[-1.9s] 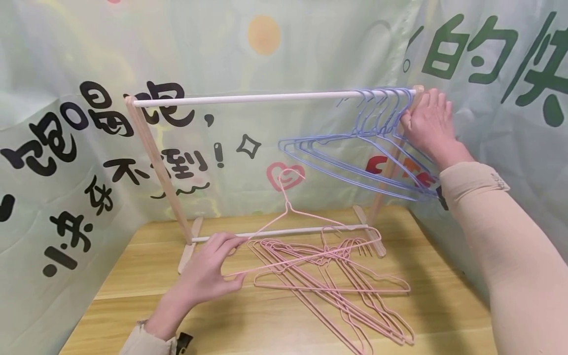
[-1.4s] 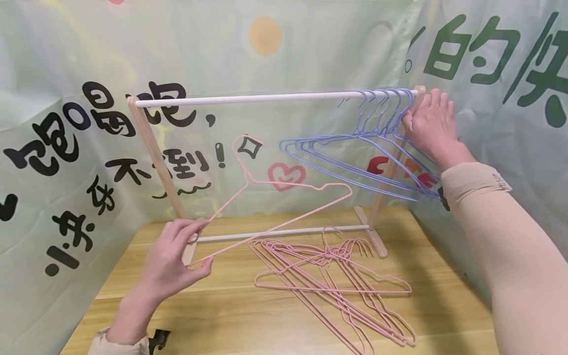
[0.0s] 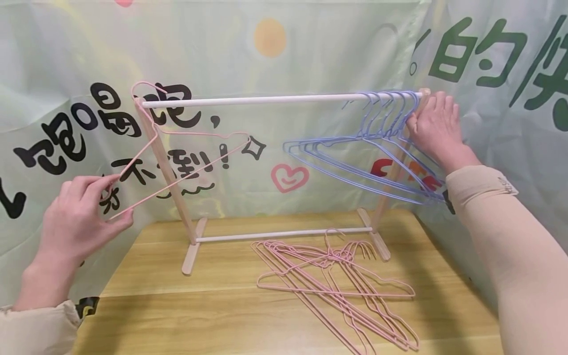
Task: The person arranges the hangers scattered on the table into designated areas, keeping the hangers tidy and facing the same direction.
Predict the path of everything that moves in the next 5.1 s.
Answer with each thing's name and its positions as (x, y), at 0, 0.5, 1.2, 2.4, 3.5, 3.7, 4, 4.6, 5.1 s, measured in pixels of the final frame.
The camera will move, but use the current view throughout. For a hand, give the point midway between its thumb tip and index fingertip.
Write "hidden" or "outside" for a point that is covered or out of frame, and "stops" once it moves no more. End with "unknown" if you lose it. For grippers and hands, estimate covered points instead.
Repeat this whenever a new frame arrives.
pink wire hanger: (167, 162) (171, 170) (171, 174) (169, 169) stops
left hand: (124, 194) (128, 197) (128, 202) (206, 219) (294, 269) (297, 273) (300, 277) stops

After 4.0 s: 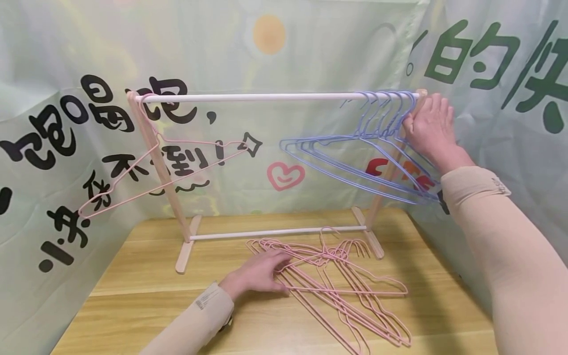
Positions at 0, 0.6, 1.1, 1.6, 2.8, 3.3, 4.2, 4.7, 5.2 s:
pink wire hanger: (327, 275) (328, 278) (326, 276) (319, 267) (259, 216) (222, 191) (183, 165) (183, 168) (175, 168)
left hand: (295, 275) (296, 276) (296, 276) (286, 271) (220, 243) (183, 220) (149, 195) (150, 198) (143, 194)

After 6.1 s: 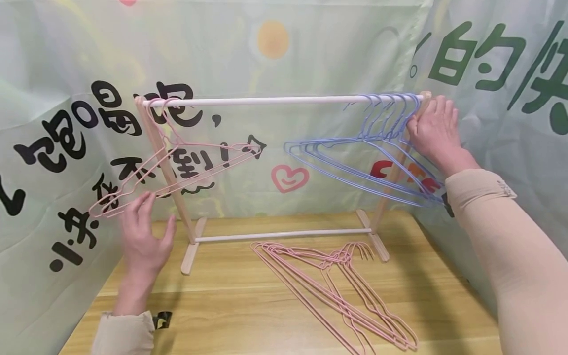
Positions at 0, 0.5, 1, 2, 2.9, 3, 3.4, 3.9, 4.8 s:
pink wire hanger: (343, 283) (343, 283) (343, 283) (341, 281) (345, 281) (345, 280) (347, 277) (340, 273) (308, 238)
left hand: (166, 204) (224, 217) (279, 231) (304, 266) (304, 269) (304, 269) (303, 268) (299, 266) (264, 247)

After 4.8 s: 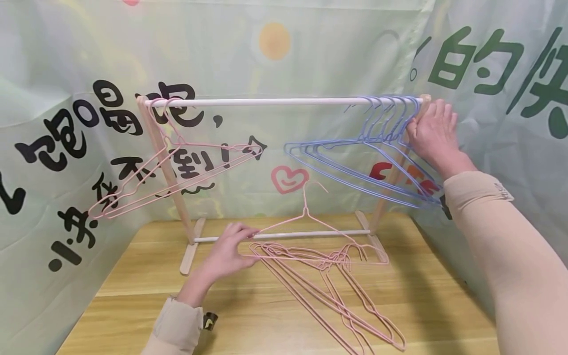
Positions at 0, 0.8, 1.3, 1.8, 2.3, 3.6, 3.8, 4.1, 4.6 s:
pink wire hanger: (309, 239) (263, 201) (223, 166) (198, 158) (193, 164) (190, 170) stops
left hand: (264, 247) (214, 226) (180, 201) (160, 192) (156, 195) (152, 198) (155, 198) (176, 201) (230, 215)

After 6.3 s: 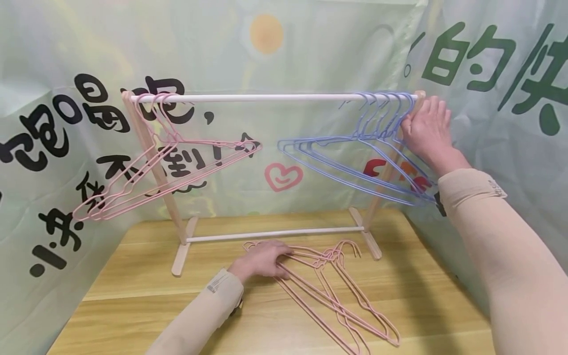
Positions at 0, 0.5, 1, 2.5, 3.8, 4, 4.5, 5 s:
pink wire hanger: (330, 281) (331, 281) (330, 281) (305, 239) (207, 164) (194, 164) (191, 168) (192, 170)
left hand: (297, 265) (296, 265) (295, 265) (257, 238) (165, 194) (159, 191) stops

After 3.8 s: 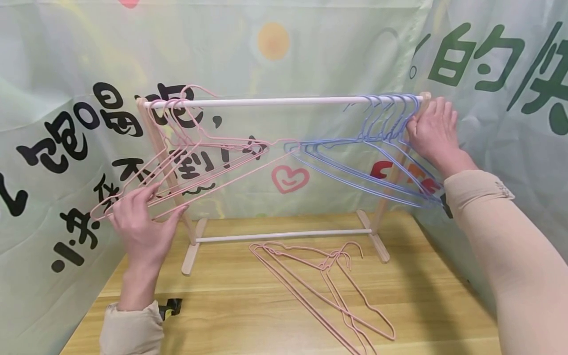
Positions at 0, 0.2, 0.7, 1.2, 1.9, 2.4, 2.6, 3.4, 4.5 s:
pink wire hanger: (215, 166) (202, 166) stops
left hand: (175, 194) (169, 192) (166, 192) (167, 195) (164, 194) (197, 203) (223, 210) (287, 241) (299, 262)

